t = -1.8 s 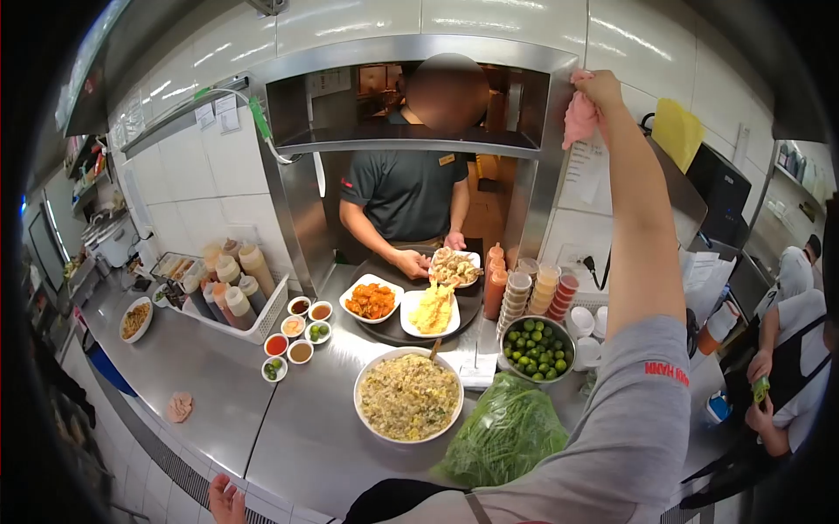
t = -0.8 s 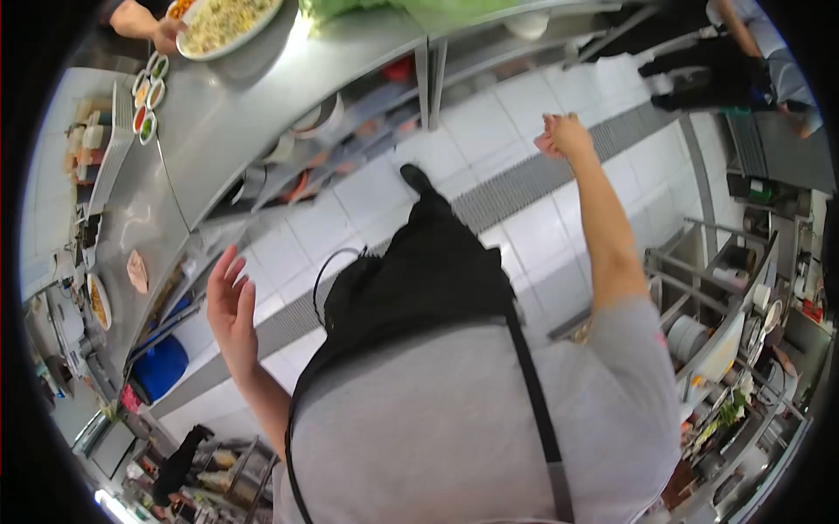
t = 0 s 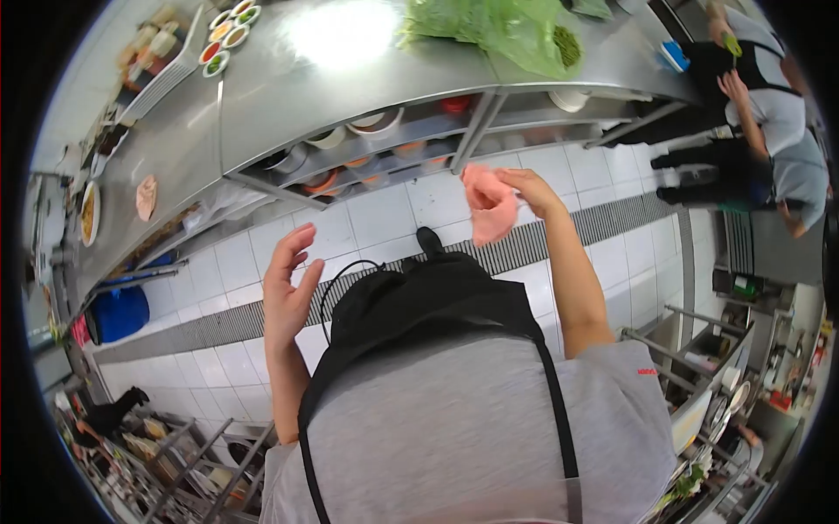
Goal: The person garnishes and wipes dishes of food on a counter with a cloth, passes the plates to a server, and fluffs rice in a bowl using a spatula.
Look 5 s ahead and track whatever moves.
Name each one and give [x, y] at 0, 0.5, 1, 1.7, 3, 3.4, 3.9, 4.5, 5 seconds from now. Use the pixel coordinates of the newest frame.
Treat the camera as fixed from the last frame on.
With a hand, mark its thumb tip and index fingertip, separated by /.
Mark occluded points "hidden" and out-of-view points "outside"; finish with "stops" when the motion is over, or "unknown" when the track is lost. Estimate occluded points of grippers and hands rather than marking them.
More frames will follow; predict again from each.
pink cloth: [489, 204] [326, 248] [178, 191] [134, 277] [111, 216] [114, 206] [108, 253] [88, 268] [90, 264]
pale peach rag: [145, 196] [145, 196] [145, 196] [145, 196] [145, 196] [142, 197] [133, 181] [115, 215] [140, 147]
left hand: [318, 264]/[313, 234] [287, 279]/[254, 246] [136, 285]/[145, 273] [112, 302]/[106, 290] [106, 249]/[106, 249] [117, 203]/[113, 190] [106, 244]/[99, 240] [80, 246]/[80, 248] [95, 238]/[98, 239]
right hand: [509, 168]/[493, 171] [283, 242]/[292, 244] [184, 62]/[183, 75] [126, 275]/[122, 271] [119, 199]/[120, 199] [125, 211]/[121, 212] [123, 194]/[120, 183] [108, 225]/[104, 219] [128, 139]/[132, 136]

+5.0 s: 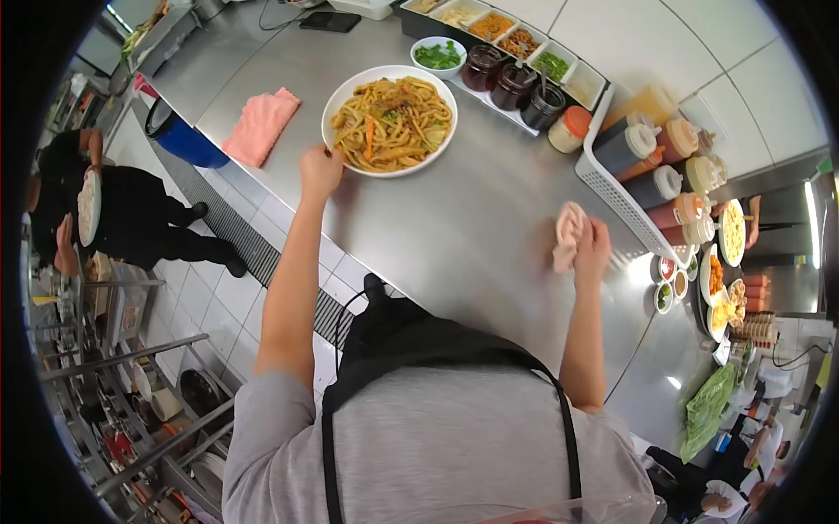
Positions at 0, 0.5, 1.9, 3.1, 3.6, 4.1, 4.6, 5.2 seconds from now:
pale peach rag: [568, 236] [546, 241] [465, 259] stops
white plate of fried noodles: [389, 122] [487, 187] [567, 238] stops
white rice paddle: hidden hidden hidden hidden hidden outside outside [260, 47]
left hand: [336, 151]/[334, 156] [444, 221]/[446, 217] [374, 249]/[377, 237] [152, 123]/[156, 119] [173, 85]/[173, 80] [175, 85]/[174, 81] [178, 86]/[178, 83] [223, 96]/[228, 89]
right hand: [588, 223]/[587, 220] [560, 208]/[550, 210] [432, 219]/[429, 212] [189, 56]/[184, 52] outside outside outside [261, 73]/[269, 55]

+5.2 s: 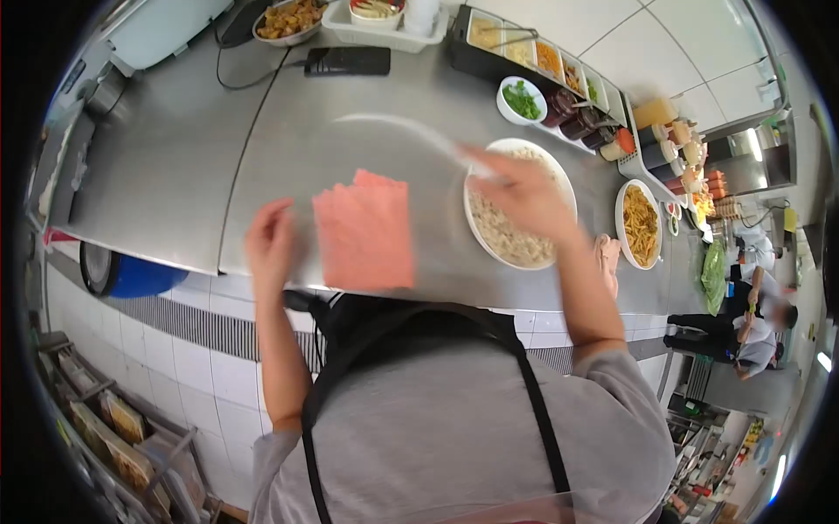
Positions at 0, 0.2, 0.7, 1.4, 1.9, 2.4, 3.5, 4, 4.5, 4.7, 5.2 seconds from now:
white bowl of fried rice: [519, 206] [519, 206] [519, 206] [519, 206] [519, 206] [509, 201] [531, 222] [535, 223] [544, 216] [551, 211] [558, 212]
white rice paddle: [419, 134] [557, 147] [521, 173] [552, 164] [576, 204] [580, 191] [582, 201] [595, 195] [588, 218] [606, 224] [607, 207]
left hand: [288, 216]/[289, 202] [432, 235]/[432, 217] [476, 232]/[462, 206] [447, 178]/[449, 168] [479, 184]/[480, 177] [476, 162]/[471, 151] [483, 216]/[475, 200] [485, 217]/[477, 200] [491, 217]/[480, 199] [501, 219]/[485, 201] [505, 228]/[490, 209]
right hand: [475, 185]/[460, 152] [594, 182]/[582, 156] [563, 184]/[537, 172] [589, 174]/[570, 159] [614, 205]/[597, 199] [614, 213]/[601, 193] [602, 231]/[594, 210] [619, 221]/[608, 207] [587, 269]/[593, 249] [601, 267]/[611, 247] [608, 245]/[609, 231]

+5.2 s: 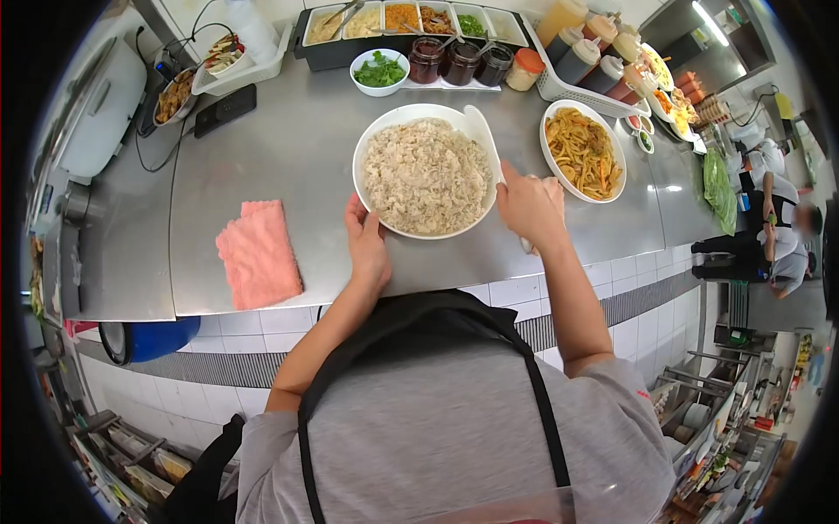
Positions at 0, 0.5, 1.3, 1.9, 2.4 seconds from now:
white rice paddle: [485, 141] [477, 163] [497, 167] [495, 205] [459, 168]
left hand: [374, 209]/[361, 194] [363, 223]/[354, 206] [361, 224]/[352, 208] [387, 214]/[360, 192] [359, 195]/[349, 165]
right hand: [502, 186]/[504, 170] [495, 225]/[497, 199] [511, 222]/[509, 190] [552, 199]/[542, 195] [512, 146]/[502, 147]

